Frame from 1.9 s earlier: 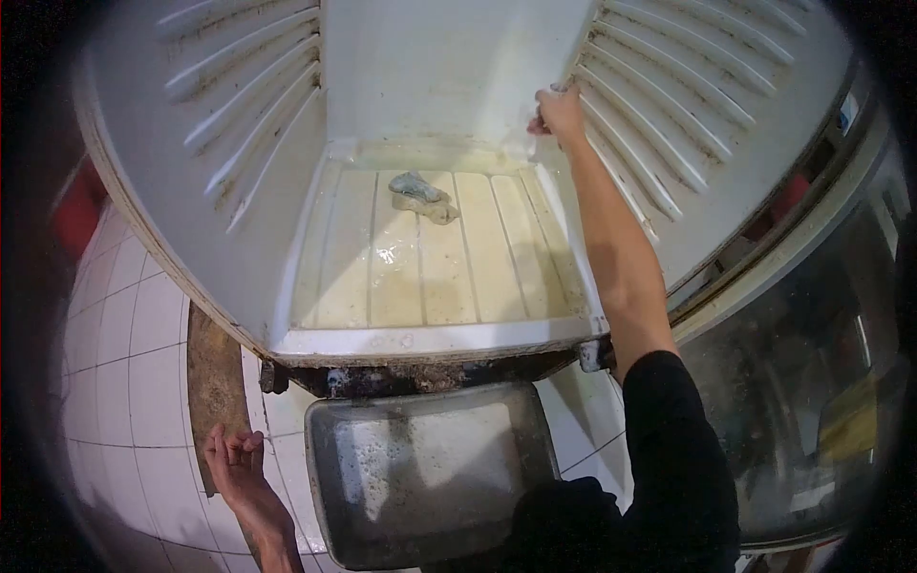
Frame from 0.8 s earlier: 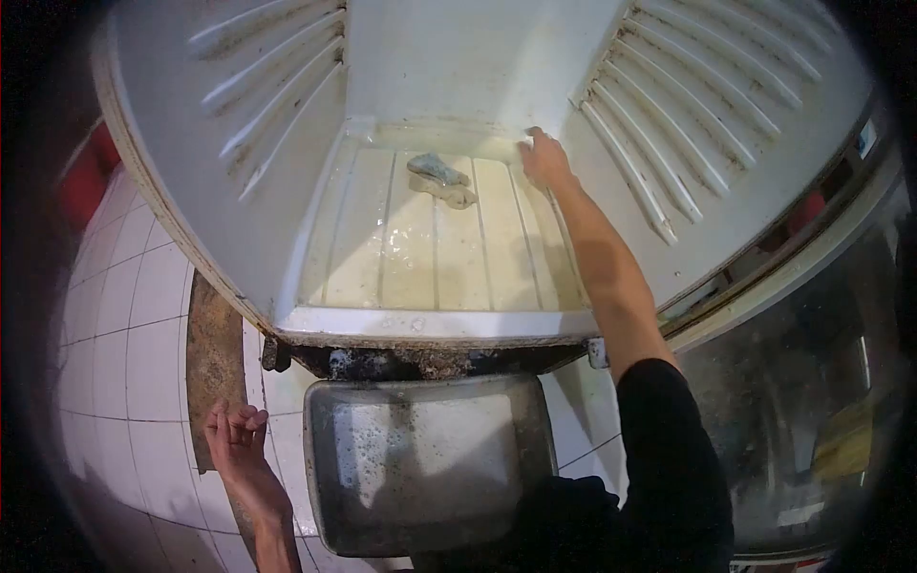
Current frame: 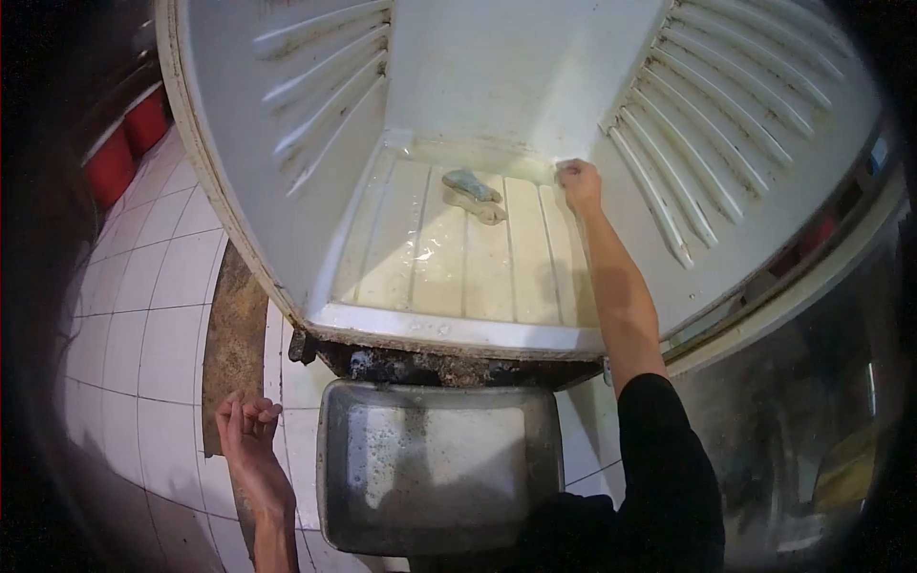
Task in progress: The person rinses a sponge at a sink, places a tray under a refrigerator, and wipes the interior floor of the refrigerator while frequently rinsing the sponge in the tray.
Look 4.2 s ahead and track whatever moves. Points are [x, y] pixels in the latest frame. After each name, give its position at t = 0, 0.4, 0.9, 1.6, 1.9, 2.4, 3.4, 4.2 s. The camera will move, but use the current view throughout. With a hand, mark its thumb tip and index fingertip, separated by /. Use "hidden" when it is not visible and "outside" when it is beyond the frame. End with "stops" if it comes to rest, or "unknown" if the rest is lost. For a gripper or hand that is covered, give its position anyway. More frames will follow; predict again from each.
worn yellow and grey sponge: [473, 195] [473, 195] [458, 186] [421, 293] [444, 330] [564, 268] [380, 218] [541, 204]
left hand: [230, 404]/[240, 392] [234, 401]/[247, 390] [213, 417]/[223, 402] [226, 421]/[238, 392] [223, 438]/[234, 410] [218, 442]/[231, 413] [218, 418]/[228, 399] [192, 468]/[202, 437]
right hand: [558, 170]/[558, 159] [497, 354]/[473, 346] [440, 207]/[458, 168] [434, 312]/[420, 286] [479, 347]/[452, 337] [570, 286]/[567, 259] [379, 230]/[364, 206] [542, 211]/[541, 194]

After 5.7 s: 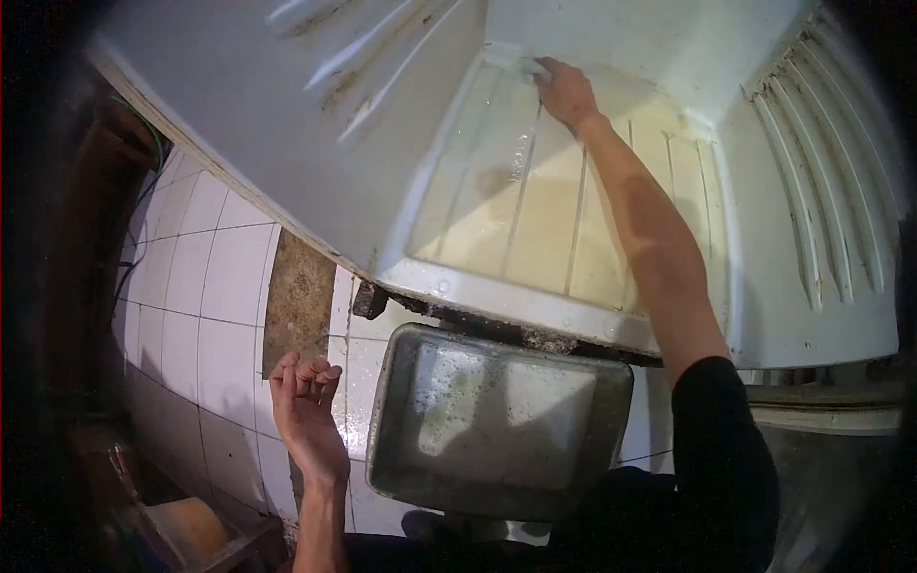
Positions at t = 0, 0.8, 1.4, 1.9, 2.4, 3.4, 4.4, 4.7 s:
worn yellow and grey sponge: [537, 70] [493, 39] [484, 127] [466, 223] [608, 247] [482, 319] [408, 270] [642, 240]
left hand: [286, 369]/[297, 354] [267, 408]/[279, 389] [238, 428]/[252, 403] [278, 432]/[292, 385] [246, 494]/[256, 448] [268, 450]/[291, 405] [227, 478]/[243, 433] [225, 456]/[242, 411]
right hand: [535, 73]/[539, 58] [490, 48]/[491, 42] [482, 123]/[470, 112] [463, 243]/[444, 220] [606, 253]/[578, 216] [509, 325]/[477, 283] [424, 276]/[403, 241] [640, 242]/[630, 197]

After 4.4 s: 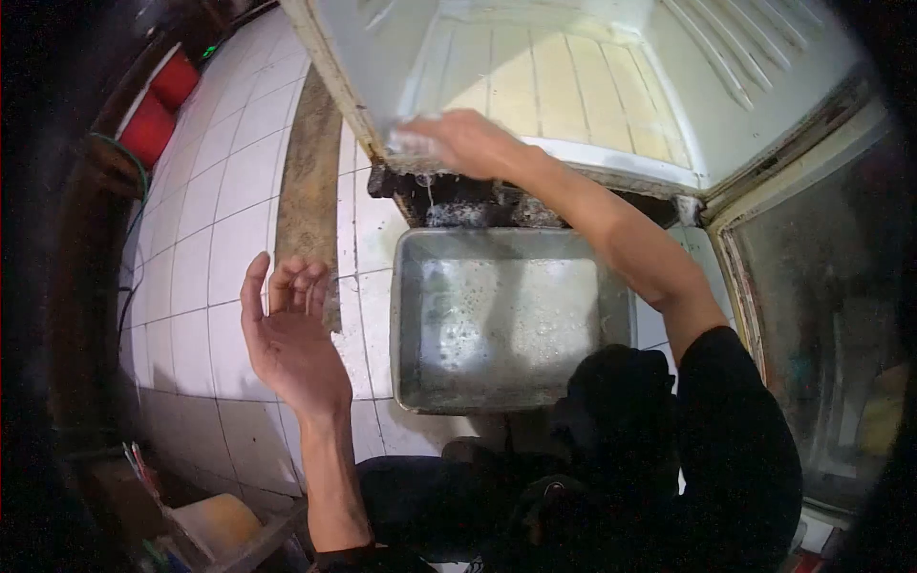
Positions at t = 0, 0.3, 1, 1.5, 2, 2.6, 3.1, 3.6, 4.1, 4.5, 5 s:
worn yellow and grey sponge: [411, 139] [581, 76] [492, 131] [644, 55] [538, 20] [467, 46] [442, 91] [471, 55] [441, 122] [531, 23] [465, 12]
left hand: [251, 292]/[275, 248] [251, 283]/[274, 242] [267, 269]/[286, 230] [288, 249]/[299, 220] [301, 214]/[315, 203] [250, 250]/[267, 236] [241, 281]/[257, 256] [240, 324]/[257, 276] [206, 370]/[223, 325] [220, 368]/[235, 327] [215, 431]/[217, 388]
right hand: [425, 138]/[404, 119] [576, 69]/[564, 56] [484, 132]/[463, 124] [637, 56]/[638, 43] [542, 24]/[542, 12] [473, 41]/[452, 27] [460, 98]/[431, 82] [477, 59]/[456, 53] [449, 126]/[420, 117] [527, 20]/[526, 10] [464, 10]/outside

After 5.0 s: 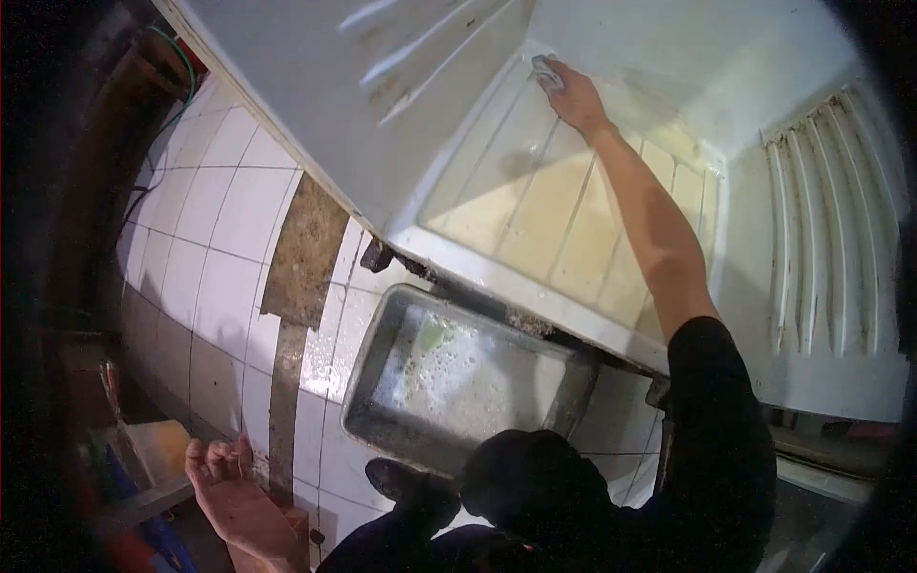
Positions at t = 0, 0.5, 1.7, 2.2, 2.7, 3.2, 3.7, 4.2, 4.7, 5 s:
worn yellow and grey sponge: [546, 73] [465, 262] [488, 381] [500, 385] [664, 289] [662, 229] [485, 338] [623, 157] [666, 125] [591, 97]
left hand: [199, 481]/[199, 438] [216, 425]/[227, 379] [480, 466]/[466, 452] [473, 468]/[464, 458] [475, 462]/[464, 454] [451, 472]/[442, 466] [449, 469]/[443, 461] [415, 460]/[411, 453] stops
right hand: [545, 72]/[546, 53] [464, 260]/[442, 240] [477, 385]/[491, 374] [476, 385]/[490, 379] [652, 311]/[671, 276] [650, 226]/[665, 202] [498, 354]/[456, 348] [637, 171]/[634, 141] [659, 128]/[663, 121] [600, 104]/[595, 89]

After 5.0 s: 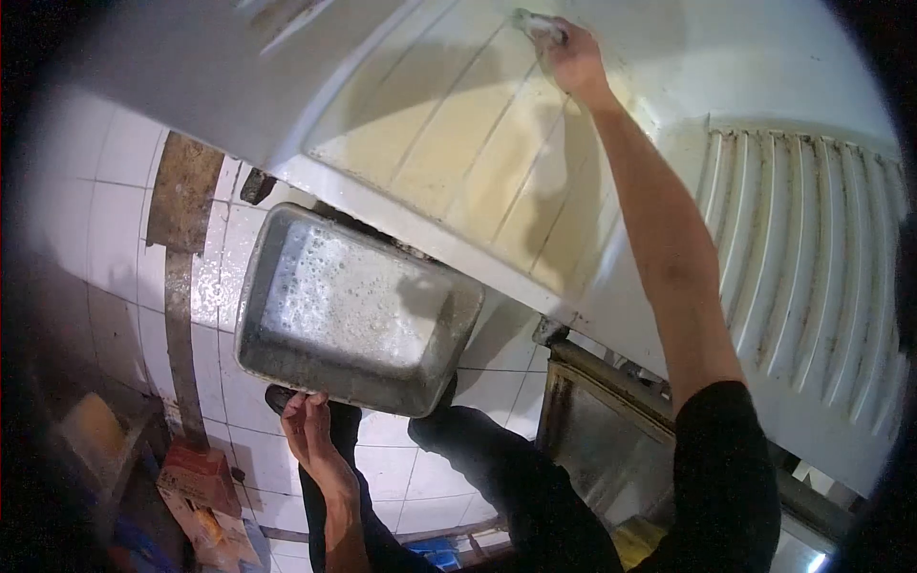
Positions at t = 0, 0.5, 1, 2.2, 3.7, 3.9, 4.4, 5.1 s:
worn yellow and grey sponge: [537, 26] outside [419, 64] [582, 173] [605, 93] [627, 115] [631, 108] [514, 121]
left hand: [313, 405]/[308, 394] [282, 401]/[281, 387] [294, 403]/[291, 389] [335, 397]/[336, 389] [300, 398]/[305, 388] [314, 397]/[318, 385] [309, 392]/[314, 381] [286, 395]/[296, 384]
right hand: [545, 36]/[545, 19] outside [410, 72]/[401, 45] [570, 183]/[574, 156] [595, 98]/[614, 93] [616, 113]/[626, 107] [618, 92]/[630, 85] outside

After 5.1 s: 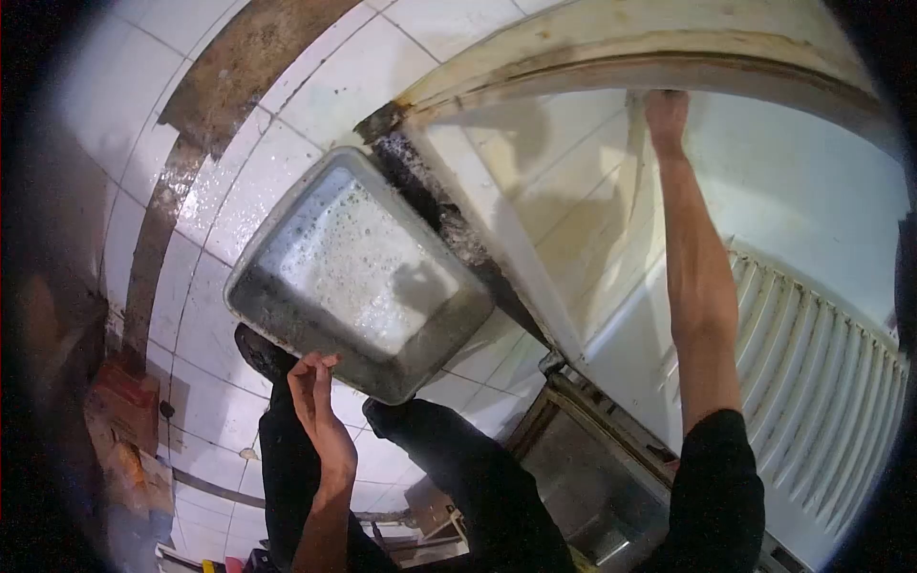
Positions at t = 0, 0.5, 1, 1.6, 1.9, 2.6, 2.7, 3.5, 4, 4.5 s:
worn yellow and grey sponge: [615, 188] [512, 170] [652, 174] [551, 278] [603, 269] [536, 261] [583, 311] [627, 419] [629, 410] outside
left hand: [316, 367]/[324, 354] [338, 360]/[346, 345] [324, 365]/[334, 351] [365, 371]/[361, 357] [356, 373]/[355, 356] [376, 373]/[374, 360] [369, 375]/[370, 361] [356, 403]/[353, 388] [198, 490]/[195, 452] unknown
right hand: [646, 56]/[647, 51] [494, 187]/[515, 149] [642, 161]/[651, 154] [544, 288]/[559, 261] [597, 273]/[606, 262] [540, 301]/[556, 258] [572, 333]/[593, 305] [612, 451]/[622, 420] [637, 415]/[635, 392] outside

